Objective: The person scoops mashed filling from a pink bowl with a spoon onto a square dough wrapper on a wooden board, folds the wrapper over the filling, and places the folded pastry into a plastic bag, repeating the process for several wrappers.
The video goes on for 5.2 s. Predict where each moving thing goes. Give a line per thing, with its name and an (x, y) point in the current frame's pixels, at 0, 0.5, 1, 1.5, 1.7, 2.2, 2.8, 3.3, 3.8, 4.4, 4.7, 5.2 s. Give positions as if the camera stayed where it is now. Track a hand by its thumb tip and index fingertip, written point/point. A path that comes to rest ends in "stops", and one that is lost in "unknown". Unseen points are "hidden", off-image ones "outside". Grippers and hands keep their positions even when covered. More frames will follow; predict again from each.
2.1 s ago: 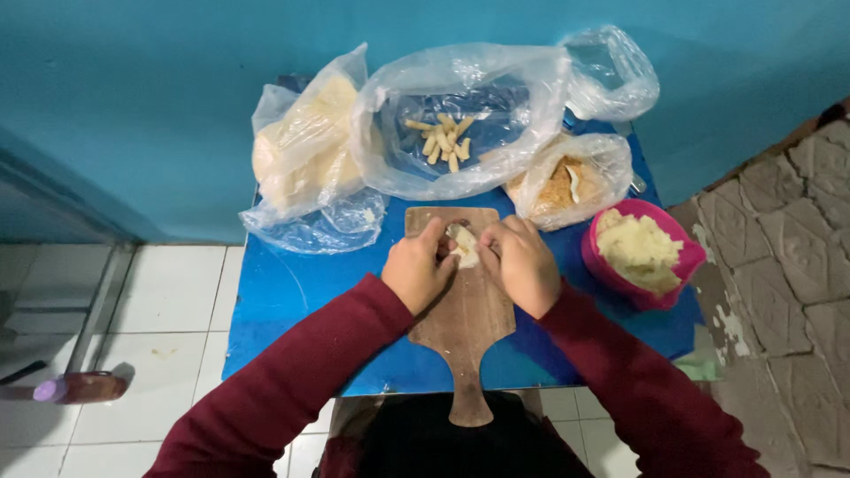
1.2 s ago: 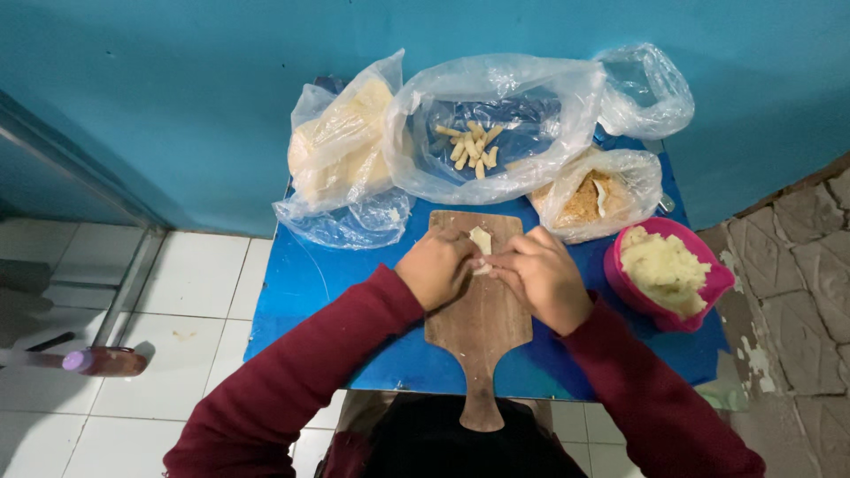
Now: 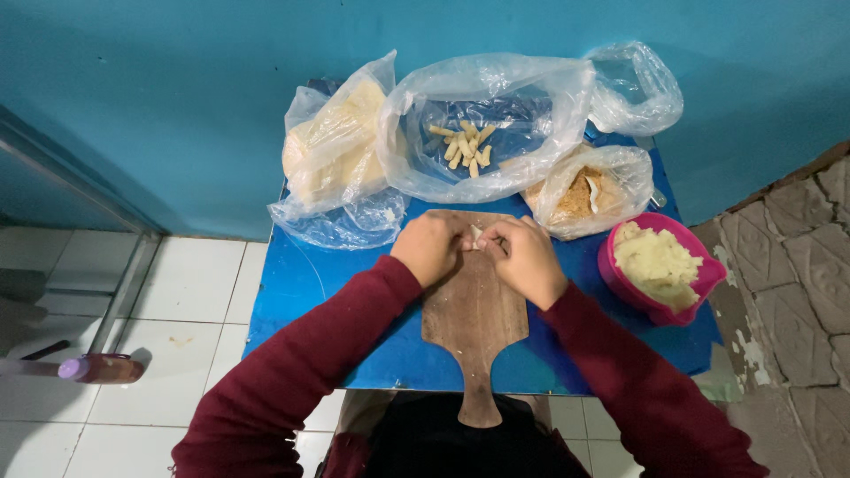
small rolled pastry wrapper: (477, 239) (483, 242) (479, 235) (466, 226) (483, 243) (469, 331) (467, 335) (463, 346) (447, 356) (450, 362) (450, 359) (461, 327)
left hand: (462, 242)/(463, 241) (474, 244)/(474, 236) (468, 238)/(469, 228) (457, 236)/(466, 220) (466, 287)/(456, 242) (469, 337)/(452, 293) (469, 343)/(455, 305) (463, 357)/(462, 333) (446, 365)/(442, 343) (448, 368)/(441, 350) (450, 365)/(441, 349) (449, 332)/(456, 309)
right hand: (480, 241)/(482, 240) (488, 244)/(491, 243) (486, 236)/(485, 232) (481, 225)/(467, 211) (492, 242)/(489, 223) (696, 263)/(703, 243) (604, 325)/(619, 290) (569, 347)/(586, 320) (484, 385)/(454, 375) (495, 382)/(461, 363) (505, 381)/(470, 362) (577, 340)/(585, 311)

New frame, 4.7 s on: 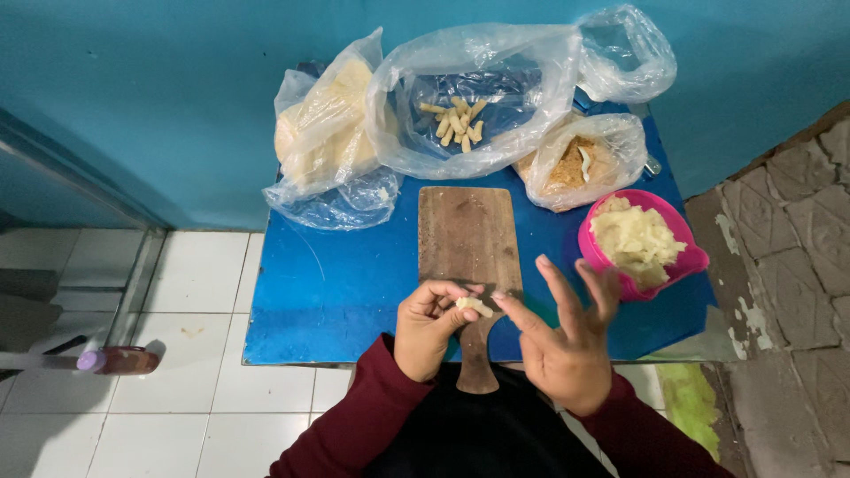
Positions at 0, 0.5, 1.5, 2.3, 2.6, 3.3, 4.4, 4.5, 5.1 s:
small rolled pastry wrapper: (473, 305) (483, 273) hidden hidden hidden hidden hidden hidden hidden
stack of dough wrappers: hidden hidden hidden (291, 167) (300, 165) (298, 164) (437, 205) (428, 204) (435, 204)
left hand: (473, 312)/(464, 297) (472, 278)/(478, 255) (433, 217)/(435, 200) (311, 166)/(282, 154) (298, 158)/(289, 152) (277, 135)/(276, 140) (409, 183)/(441, 188) (410, 186)/(438, 193) (420, 190)/(445, 192)
right hand: (529, 320)/(495, 300) (597, 283)/(606, 252) (632, 283)/(623, 273) (619, 281)/(621, 277) (622, 284)/(627, 276) (619, 278)/(623, 271) (445, 202)/(454, 157) (443, 204)/(441, 182) (446, 205)/(442, 201)

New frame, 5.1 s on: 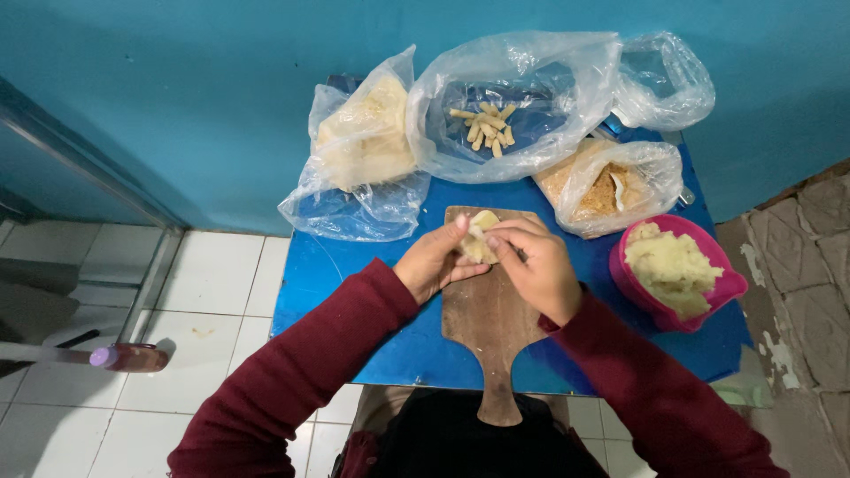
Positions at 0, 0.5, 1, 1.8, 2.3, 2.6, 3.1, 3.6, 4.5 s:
small rolled pastry wrapper: hidden (522, 208) (459, 241) (475, 269) (485, 258) (490, 249) (498, 250) stops
stack of dough wrappers: (478, 238) (486, 241) (462, 209) (480, 223) (448, 197) (451, 200) (459, 204) (462, 206) (437, 229)
left hand: (462, 221)/(487, 223) (468, 244)/(485, 223) (451, 222)/(454, 189) (464, 230)/(478, 205) (432, 208)/(430, 179) (434, 209)/(436, 181) (440, 212)/(447, 184) (443, 214)/(451, 187) (424, 214)/(426, 197)
right hand: (492, 241)/(488, 236) (554, 197)/(535, 198) (489, 269)/(469, 254) (486, 265)/(488, 258) (493, 245)/(503, 239) (496, 238)/(507, 231) (519, 241)/(526, 208) (527, 245)/(537, 214) (629, 289)/(648, 266)

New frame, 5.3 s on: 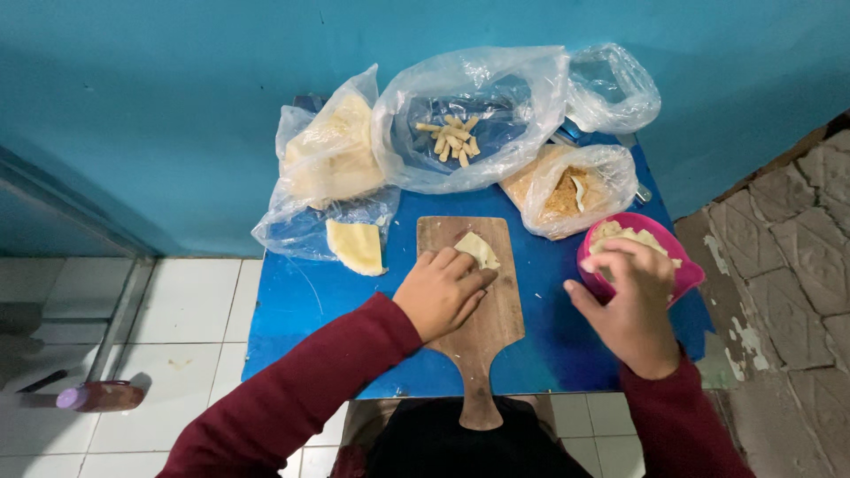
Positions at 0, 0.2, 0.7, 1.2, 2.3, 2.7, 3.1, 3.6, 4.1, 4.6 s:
left hand: (479, 296)/(490, 276) (474, 292)/(485, 274) (467, 291)/(480, 273) (474, 284)/(472, 270) (460, 278)/(463, 263) (452, 276)/(457, 262) (455, 270)/(454, 255) (450, 273)/(446, 252) (446, 269)/(440, 249) (444, 270)/(439, 251)
right hand: (567, 286)/(590, 262) (531, 270)/(527, 240) (515, 261)/(485, 228) (520, 251)/(499, 217) (503, 253)/(471, 229) (520, 274)/(475, 246) (514, 280)/(461, 259) (496, 271)/(488, 264) (514, 274)/(472, 266) (536, 270)/(517, 260)

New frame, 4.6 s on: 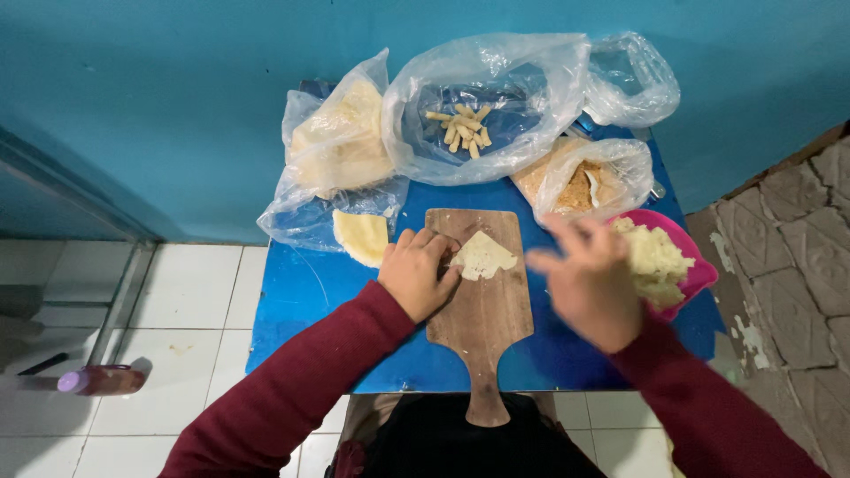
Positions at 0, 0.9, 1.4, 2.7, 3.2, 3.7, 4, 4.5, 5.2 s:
small rolled pastry wrapper: (482, 256) (486, 257) (488, 257) (490, 256) (493, 258) (503, 261) (498, 261) (498, 255) (492, 253)
white plastic spoon: (594, 187) (613, 186) (624, 188) (506, 250) (609, 194) (610, 207) stops
left hand: (457, 269)/(452, 249) (462, 270)/(456, 251) (462, 269)/(458, 248) (466, 261)/(457, 252) (472, 259)/(465, 250) (486, 257)/(483, 245) (486, 265)/(487, 246) (490, 268)/(494, 249) (483, 276)/(485, 253)
right hand: (553, 272)/(534, 261) (639, 166)/(623, 168) (670, 171)/(650, 172) (542, 254)/(532, 248) (656, 198)/(639, 196) (544, 239)/(546, 234) (510, 256)/(519, 253) (520, 243)/(515, 233) (503, 257)/(507, 255)

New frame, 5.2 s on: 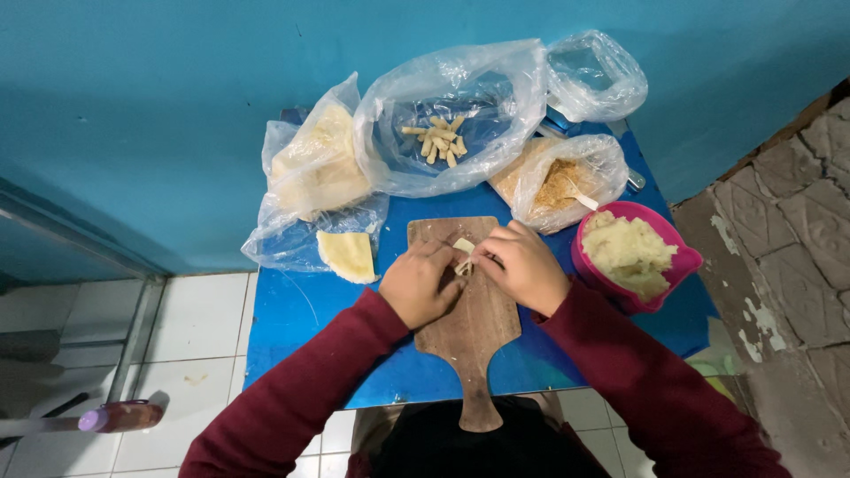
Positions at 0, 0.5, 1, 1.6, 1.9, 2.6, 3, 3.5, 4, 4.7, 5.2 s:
small rolled pastry wrapper: (465, 258) (465, 252) (464, 259) (467, 251) (463, 257) (451, 250) (456, 254) (456, 249) (460, 247) (453, 231) (469, 233)
left hand: (457, 282)/(458, 259) (459, 257)/(455, 252) (457, 267)/(452, 256) (459, 254)/(450, 245) (450, 254)/(455, 253) (447, 253)/(445, 245) (449, 257)/(448, 245) (450, 255)/(449, 245) (449, 253)/(454, 244) (446, 242)/(450, 212) (469, 242)/(468, 217)
right hand: (477, 261)/(480, 258) (473, 258)/(481, 257) (480, 265)/(471, 257) (465, 258)/(473, 254) (472, 256)/(470, 254) (461, 248)/(457, 245) (466, 258)/(466, 255) (462, 244)/(460, 242) (472, 252)/(463, 242) (464, 230)/(462, 209) (479, 243)/(481, 225)

